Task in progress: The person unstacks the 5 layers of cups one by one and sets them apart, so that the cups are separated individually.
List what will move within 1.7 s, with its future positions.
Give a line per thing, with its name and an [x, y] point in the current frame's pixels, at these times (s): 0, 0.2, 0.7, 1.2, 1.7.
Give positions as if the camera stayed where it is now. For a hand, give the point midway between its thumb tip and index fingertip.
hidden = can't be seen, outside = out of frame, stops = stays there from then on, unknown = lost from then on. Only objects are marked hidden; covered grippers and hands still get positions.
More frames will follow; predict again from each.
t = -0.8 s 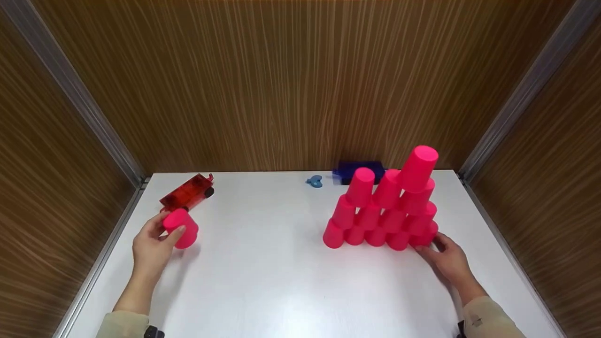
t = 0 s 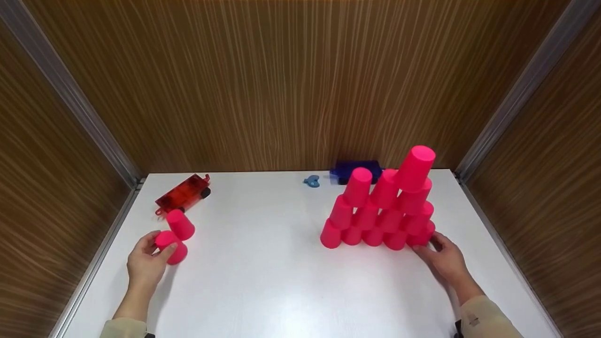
left hand: [173, 236] [171, 237] [169, 237] [168, 235] [181, 199]

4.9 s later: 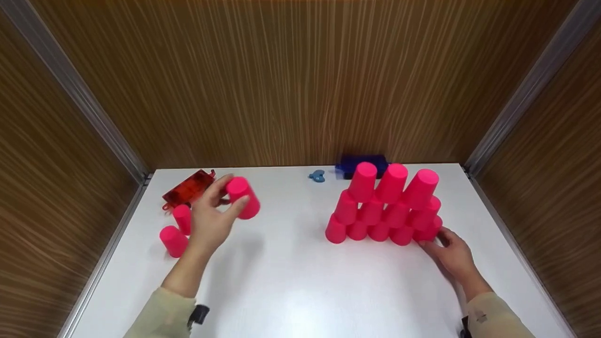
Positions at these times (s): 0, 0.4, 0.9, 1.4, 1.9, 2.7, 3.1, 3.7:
pink plastic cup: [243, 197] [204, 231] [171, 260] [158, 273] [158, 271] [161, 265] stops
left hand: [246, 184] [203, 217] [170, 245] [156, 259] [156, 261] [158, 254] [155, 232] [256, 168]

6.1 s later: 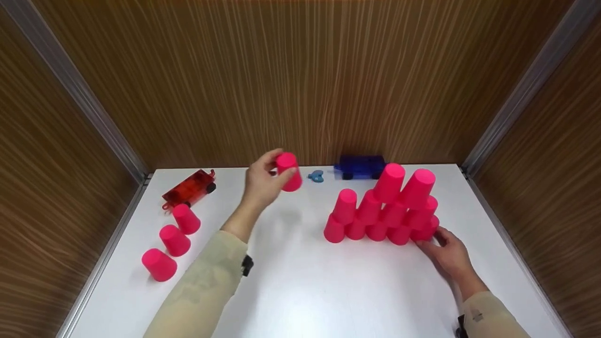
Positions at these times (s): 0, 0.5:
pink plastic cup: [289, 172] [245, 185]
left hand: [294, 157] [246, 171]

